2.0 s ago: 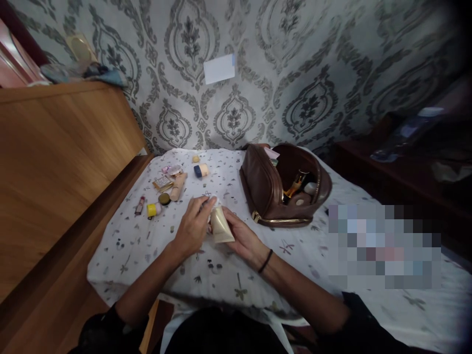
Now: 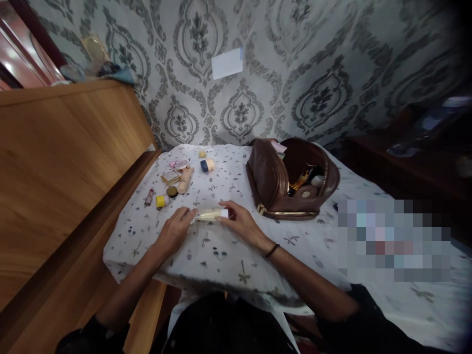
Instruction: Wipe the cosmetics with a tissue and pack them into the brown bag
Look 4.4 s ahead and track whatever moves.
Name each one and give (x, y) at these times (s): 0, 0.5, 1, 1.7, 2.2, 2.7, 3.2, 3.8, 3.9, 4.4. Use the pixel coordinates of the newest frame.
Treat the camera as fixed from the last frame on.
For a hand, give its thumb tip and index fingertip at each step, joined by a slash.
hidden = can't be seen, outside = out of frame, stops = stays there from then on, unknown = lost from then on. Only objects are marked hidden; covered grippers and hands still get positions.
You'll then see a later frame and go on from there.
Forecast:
cream tube with white cap: (211, 213) (204, 217) (205, 219) (205, 223) (203, 221) (206, 207) (217, 201) (272, 190) (339, 157) (315, 117)
white tissue: (192, 218) (221, 220) (187, 217) (193, 211) (200, 215) (208, 219) (209, 216) (229, 198) (258, 173) (286, 138)
left hand: (184, 221)/(197, 211) (212, 234)/(224, 214) (181, 225)/(191, 212) (190, 216)/(199, 206) (188, 212)/(194, 212) (203, 223)/(208, 209) (216, 214)/(205, 199) (243, 198)/(235, 184) (272, 164)/(269, 160) (296, 141)/(282, 147)
right hand: (218, 218)/(218, 206) (222, 228)/(215, 206) (215, 226)/(216, 219) (218, 229)/(213, 220) (217, 229)/(209, 216) (214, 220)/(214, 214) (218, 217)/(218, 213) (272, 198)/(263, 185) (343, 157)/(332, 148) (313, 120)/(318, 115)

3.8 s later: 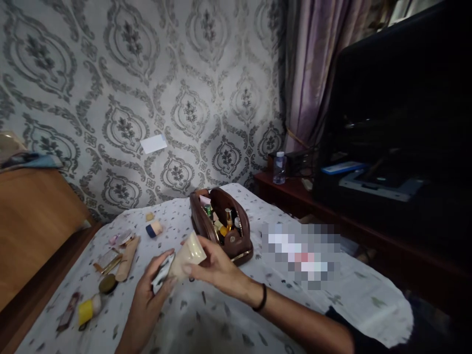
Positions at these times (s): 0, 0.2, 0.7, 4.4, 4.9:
cream tube with white cap: (187, 258) (218, 218) (217, 177) hidden hidden
white tissue: (162, 274) (181, 238) (206, 193) (138, 264) (127, 281)
left hand: (173, 271)/(169, 252) (188, 228)/(190, 221) (213, 195)/(206, 201) (149, 248)/(143, 263) (136, 268)/(135, 278)
right hand: (182, 270)/(183, 252) (216, 220)/(216, 209) (216, 179)/(219, 175) (199, 197)/(201, 200) (188, 194)/(186, 194)

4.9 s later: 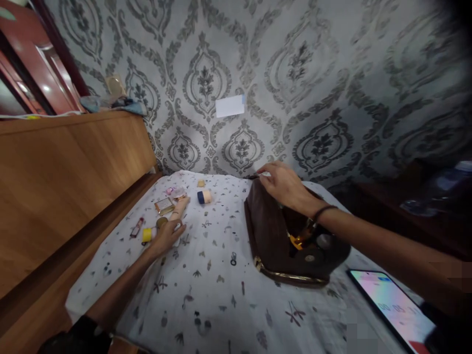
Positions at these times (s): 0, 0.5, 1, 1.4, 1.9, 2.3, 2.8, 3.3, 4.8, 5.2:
round pink compact: (178, 193) (178, 193) (183, 196) (187, 200) (193, 205) (207, 253) (204, 252) hidden (208, 252) (205, 249)
white tissue: (177, 232) (186, 234) hidden hidden hidden (195, 258) (187, 263) (213, 252) (196, 258) (203, 268)
left hand: (186, 225)/(183, 232) (188, 232)/(188, 236) (180, 197)/(180, 193) (186, 193)/(177, 190) (198, 208)/(192, 199) (203, 259)/(204, 242) (179, 267)/(187, 254) (211, 257)/(216, 243) (193, 269)/(203, 253) (192, 269)/(210, 262)
right hand: (261, 178)/(255, 175) (206, 251)/(200, 248) (205, 251)/(199, 250) (207, 254)/(199, 253) (212, 253)/(205, 244) (206, 273)/(210, 238) (201, 271)/(211, 234) (209, 266)/(220, 228) (208, 263)/(207, 242) (208, 264)/(208, 242)

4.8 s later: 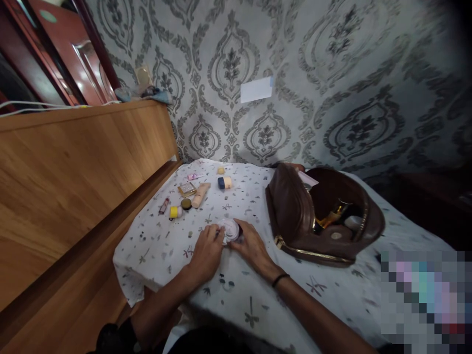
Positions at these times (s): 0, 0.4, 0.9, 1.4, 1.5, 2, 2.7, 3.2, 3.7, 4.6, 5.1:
white tissue: (221, 233) (227, 241) (237, 237) (223, 217) (222, 217) (222, 223) (222, 226) (229, 225) (229, 226) (227, 223) (224, 221)
left hand: (218, 241)/(227, 229) (218, 241)/(234, 237) (232, 237)/(240, 236) (220, 220)/(224, 217) (218, 220)/(222, 214) (231, 242)/(222, 219) (222, 215)/(225, 212) (235, 240)/(234, 215) (235, 235)/(236, 216) (232, 234)/(234, 210) (232, 234)/(231, 211)
right hand: (231, 239)/(230, 221) (231, 240)/(231, 221) (230, 242)/(236, 211) (227, 243)/(237, 212) (226, 243)/(236, 213) (228, 242)/(231, 224) (229, 240)/(231, 216) stops

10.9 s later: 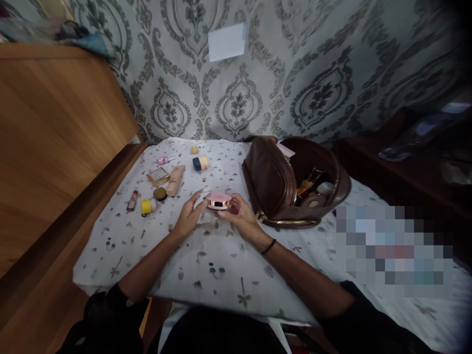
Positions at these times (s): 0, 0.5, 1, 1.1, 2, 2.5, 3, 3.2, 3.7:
round pink compact: (219, 201) (229, 201) (224, 210) (215, 210) (219, 212) (267, 204) (252, 221) (357, 129) (309, 145)
white tissue: (204, 204) (219, 205) (213, 208) (206, 206) (205, 218) (219, 218) stops
left hand: (208, 199)/(211, 190) (215, 216)/(225, 198) (212, 207)/(218, 192) (209, 202)/(216, 197) (205, 209)/(204, 207) (217, 210)/(216, 207) unknown
right hand: (217, 213)/(225, 200) (219, 210)/(230, 196) (215, 222)/(216, 194) (214, 224)/(215, 195) (218, 226)/(216, 199) (273, 219)/(276, 199) (265, 231)/(265, 209) (367, 138)/(373, 112) (305, 136)/(305, 131)

